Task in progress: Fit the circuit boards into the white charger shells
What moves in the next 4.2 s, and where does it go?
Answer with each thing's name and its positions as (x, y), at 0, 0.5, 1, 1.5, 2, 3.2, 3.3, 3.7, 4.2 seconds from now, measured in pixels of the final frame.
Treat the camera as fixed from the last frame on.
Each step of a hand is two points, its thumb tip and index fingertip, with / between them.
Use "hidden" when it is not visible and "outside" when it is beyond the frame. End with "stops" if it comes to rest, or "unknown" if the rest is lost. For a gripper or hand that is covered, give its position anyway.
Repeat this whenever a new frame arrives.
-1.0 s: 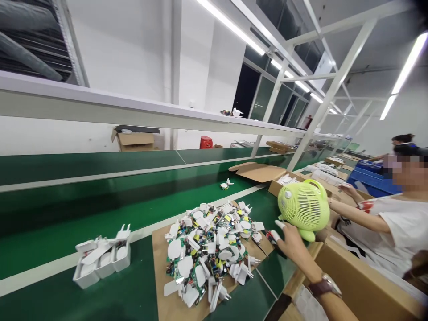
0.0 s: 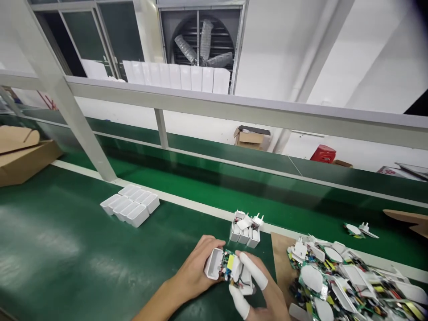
white charger shell: (214, 264) (219, 265) (221, 267) stops
left hand: (225, 272)/(225, 244) (223, 266)/(230, 243) (224, 268)/(231, 246) (228, 271)/(232, 250) stops
right hand: (246, 283)/(243, 257) (239, 282)/(237, 253) (238, 282)/(237, 251) (239, 281)/(240, 248) (238, 283)/(237, 251) stops

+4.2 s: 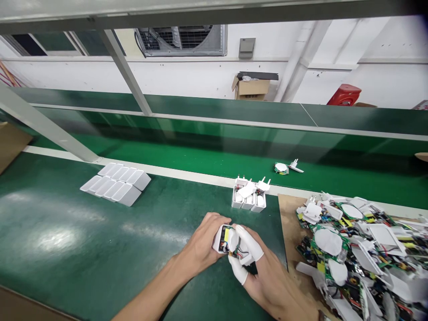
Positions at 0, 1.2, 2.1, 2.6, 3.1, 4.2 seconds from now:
white charger shell: (222, 238) (226, 244) (224, 243) (229, 240) (226, 239) (235, 252)
circuit board with white plug cap: (230, 239) (230, 246) (226, 235) (222, 242) (220, 233) hidden
circuit board with white plug cap: (282, 169) (282, 169) (282, 169) (282, 169) (225, 158) (176, 210)
left hand: (230, 243)/(233, 221) (236, 253)/(237, 224) (213, 249)/(215, 208) (196, 225)/(210, 203) (231, 159)/(225, 150) (228, 261)/(233, 241)
right hand: (239, 256)/(235, 225) (236, 258)/(234, 232) (241, 255)/(225, 247) (241, 255)/(225, 250) (232, 251)/(224, 245) (245, 252)/(229, 243)

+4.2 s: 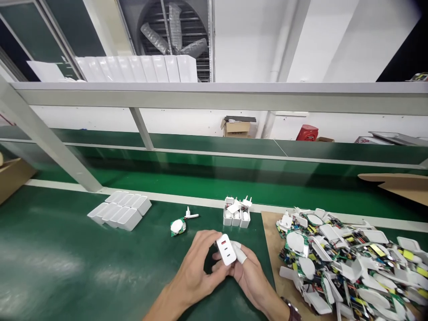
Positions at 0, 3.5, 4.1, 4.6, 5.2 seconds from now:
circuit board with white plug cap: (178, 226) (178, 226) (215, 234) (230, 243) (233, 234)
white charger shell: hidden (96, 233) (158, 233) (209, 228) (217, 234)
left hand: (221, 260)/(223, 237) (112, 227)/(111, 224) (156, 239)/(155, 245) (213, 238)/(211, 228) (216, 245)/(215, 214)

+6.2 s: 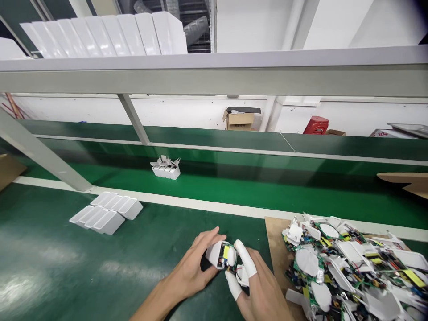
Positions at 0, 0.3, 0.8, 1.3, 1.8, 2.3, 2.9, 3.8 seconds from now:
circuit board with white plug cap: (229, 255) (229, 254) (229, 254) (229, 253) (231, 259) (211, 254) (217, 248) (225, 233)
left hand: (218, 261)/(218, 228) (219, 261)/(219, 229) (221, 262)/(220, 230) (222, 262)/(221, 231) (225, 273)/(227, 237) (218, 270)/(222, 244) (214, 263)/(206, 226) (223, 280)/(205, 227)
right hand: (239, 273)/(237, 242) (240, 274)/(237, 243) (240, 277)/(237, 244) (247, 279)/(236, 247) (236, 275)/(237, 243) (229, 278)/(217, 263) (233, 273)/(219, 268) (228, 262)/(224, 252)

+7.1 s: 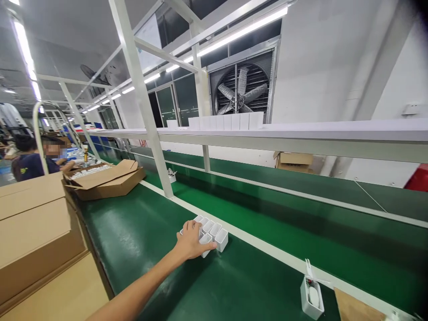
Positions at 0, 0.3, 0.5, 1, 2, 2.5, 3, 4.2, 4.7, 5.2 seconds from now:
white charger shell: (205, 244) (223, 234) (255, 249) (280, 284) (257, 283) (268, 291) (269, 293) (278, 298) (278, 296) (277, 301)
circuit board with white plug cap: hidden hidden hidden outside (277, 297) (282, 299) (281, 298) (274, 294) (276, 285) (272, 287)
left hand: (215, 244)/(203, 225) (221, 244)/(224, 239) (255, 256)/(253, 258) (283, 299)/(278, 301) (258, 305)/(261, 258) (264, 300)/(271, 263) (265, 303)/(273, 266) (270, 313)/(273, 266) (269, 307)/(261, 251) (265, 282)/(267, 261)

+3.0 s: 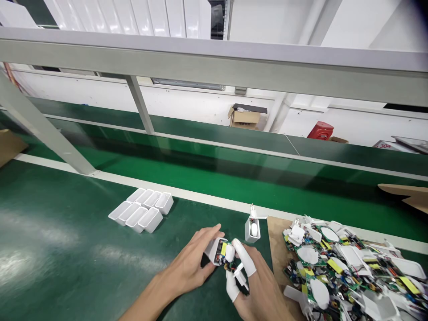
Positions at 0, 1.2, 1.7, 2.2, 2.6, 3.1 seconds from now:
white charger shell: (215, 251) (223, 251) (222, 254) (222, 255) (221, 258) (217, 258)
circuit board with white plug cap: (225, 252) (219, 250) (221, 245) (218, 244) stops
left hand: (212, 258)/(219, 227) (216, 265)/(219, 226) (212, 273)/(207, 217) (211, 244)/(214, 222) (209, 243)/(211, 221) (217, 257)/(212, 223)
right hand: (237, 271)/(234, 244) (243, 262)/(233, 246) (235, 265)/(222, 257) (229, 266)/(219, 252) (231, 269)/(220, 255) (224, 270)/(220, 253)

